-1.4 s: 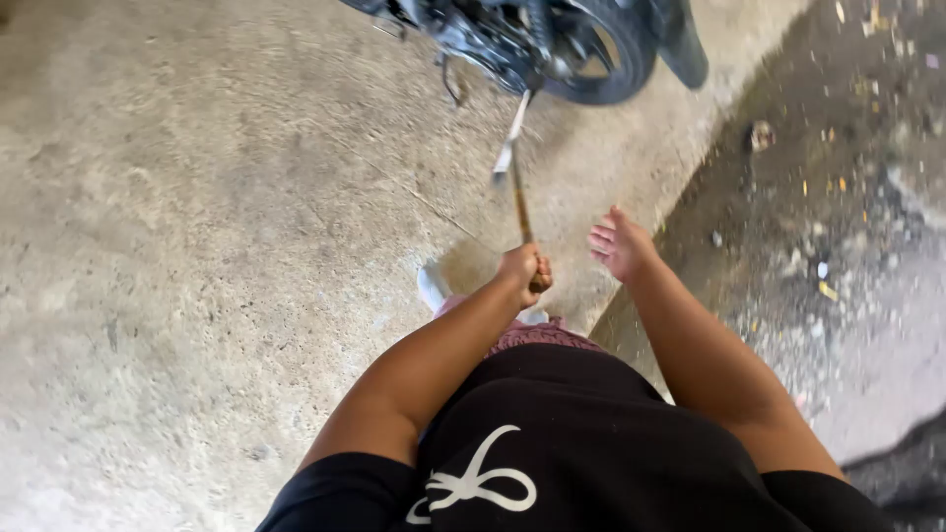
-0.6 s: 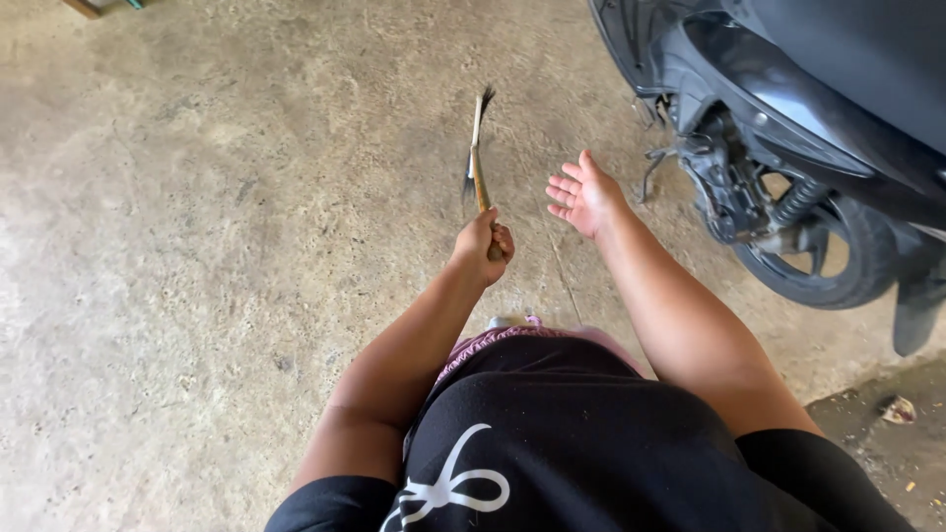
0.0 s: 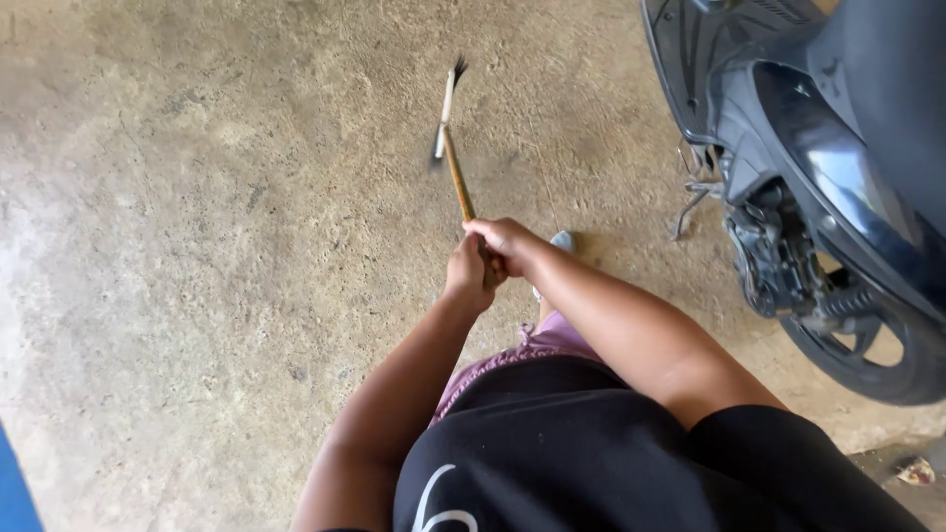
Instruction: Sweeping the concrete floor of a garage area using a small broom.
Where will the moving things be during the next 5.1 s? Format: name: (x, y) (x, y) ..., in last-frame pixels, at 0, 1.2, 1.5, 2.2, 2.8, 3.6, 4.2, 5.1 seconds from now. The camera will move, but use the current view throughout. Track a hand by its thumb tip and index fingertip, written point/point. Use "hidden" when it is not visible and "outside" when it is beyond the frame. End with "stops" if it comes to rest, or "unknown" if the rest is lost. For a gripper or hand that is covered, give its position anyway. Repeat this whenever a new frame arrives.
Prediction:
small broom with wooden handle and black bristles: (455, 171) (420, 22) outside outside outside outside outside outside
left hand: (471, 232)/(483, 247) outside outside outside outside outside outside outside
right hand: (466, 224)/(475, 245) (482, 54)/(483, 60) outside outside outside outside outside outside

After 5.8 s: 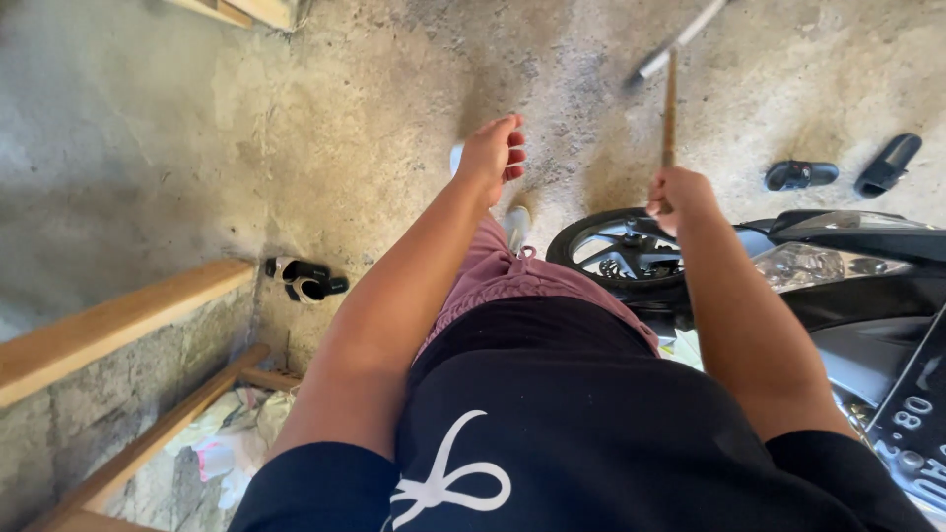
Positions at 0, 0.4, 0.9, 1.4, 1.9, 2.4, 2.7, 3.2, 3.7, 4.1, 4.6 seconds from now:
small broom with wooden handle and black bristles: (670, 106) outside outside outside outside outside outside outside outside outside outside
left hand: (511, 119)/(522, 123) outside/(524, 7) outside outside outside outside outside outside outside outside outside
right hand: (656, 183)/(659, 183) (518, 73)/(522, 73) (741, 27)/(740, 23) outside outside outside outside outside outside outside outside

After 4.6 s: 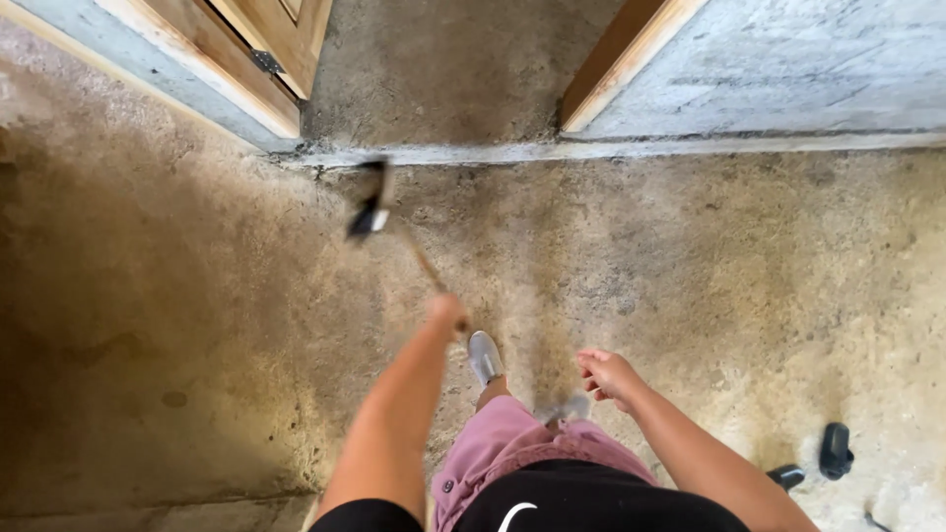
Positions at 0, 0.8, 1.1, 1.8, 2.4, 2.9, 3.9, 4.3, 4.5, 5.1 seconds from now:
small broom with wooden handle and black bristles: (414, 248) (493, 254) (718, 240) (770, 321) (717, 221) (945, 239) outside outside outside (856, 361)
left hand: (442, 284)/(449, 290) (509, 342)/(509, 336) (605, 332)/(599, 328) (754, 297)/(743, 296) (826, 217)/(813, 224) (863, 169)/(849, 175) outside outside outside outside
right hand: (581, 357)/(575, 357) (535, 304)/(537, 314) (732, 292)/(734, 298) (834, 387)/(813, 383) (763, 313)/(748, 311) (929, 299)/(920, 308) outside outside outside (839, 327)/(849, 333)

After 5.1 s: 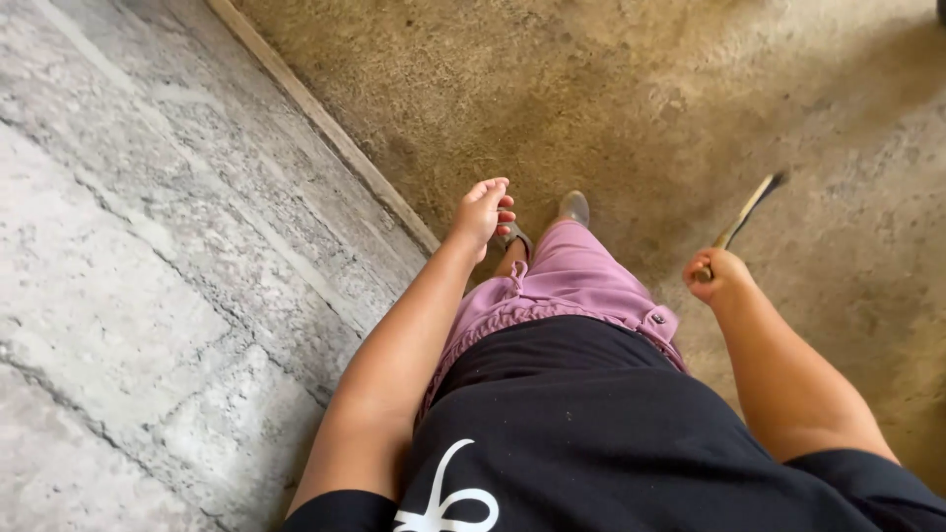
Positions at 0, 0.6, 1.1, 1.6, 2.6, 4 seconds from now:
small broom with wooden handle and black bristles: (735, 229) (571, 41) (722, 114) outside outside outside
left hand: (500, 183)/(507, 183) (480, 169)/(487, 168) (527, 93)/(534, 97) outside outside outside
right hand: (696, 251)/(707, 253) (597, 128)/(609, 137) (665, 138)/(678, 138) outside outside outside

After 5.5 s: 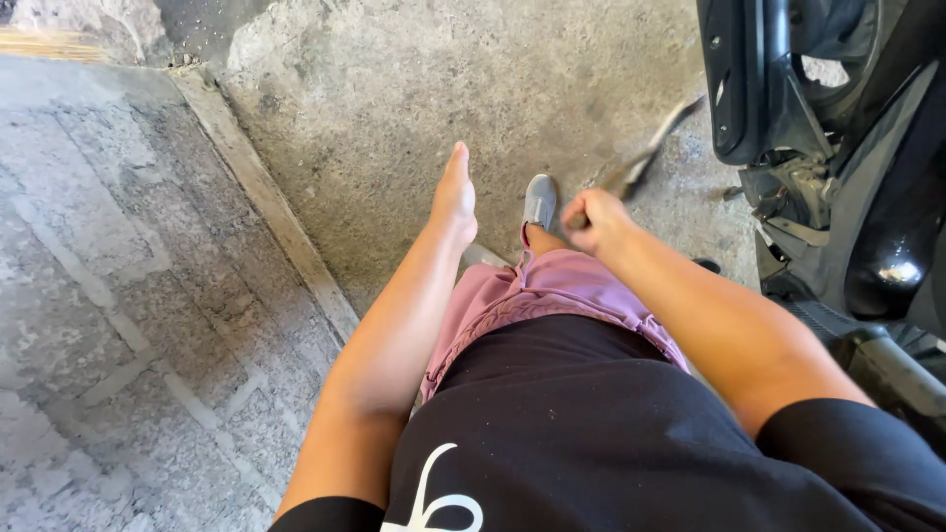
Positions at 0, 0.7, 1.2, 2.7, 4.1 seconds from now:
small broom with wooden handle and black bristles: (633, 166) (633, 63) outside outside (181, 10)
left hand: (461, 147)/(459, 152) (397, 66)/(417, 73) outside outside outside
right hand: (571, 201)/(581, 202) (592, 102)/(595, 106) outside outside outside

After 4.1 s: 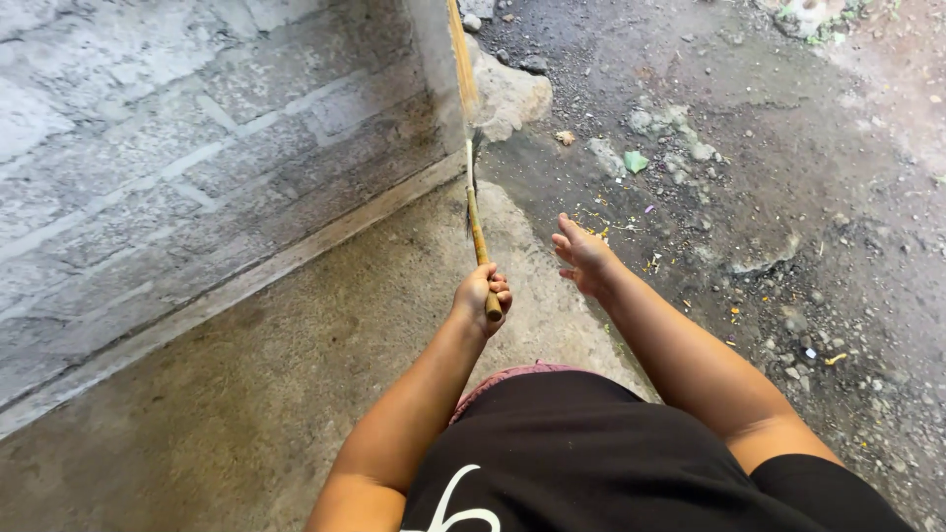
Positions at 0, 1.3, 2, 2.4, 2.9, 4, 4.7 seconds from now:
small broom with wooden handle and black bristles: (476, 222) (381, 312) (431, 306) (368, 376) (530, 314) (516, 271) (553, 256)
left hand: (491, 263)/(494, 274) (408, 345)/(413, 355) (464, 352)/(468, 358) (420, 407)/(426, 404) (583, 347)/(588, 347) (547, 313)/(551, 314) (575, 292)/(576, 295)
right hand: (563, 215)/(565, 220) (479, 296)/(479, 289) (536, 273)/(534, 277) (532, 300)/(529, 304) (557, 298)/(556, 302) (571, 269)/(568, 272) (580, 266)/(576, 269)

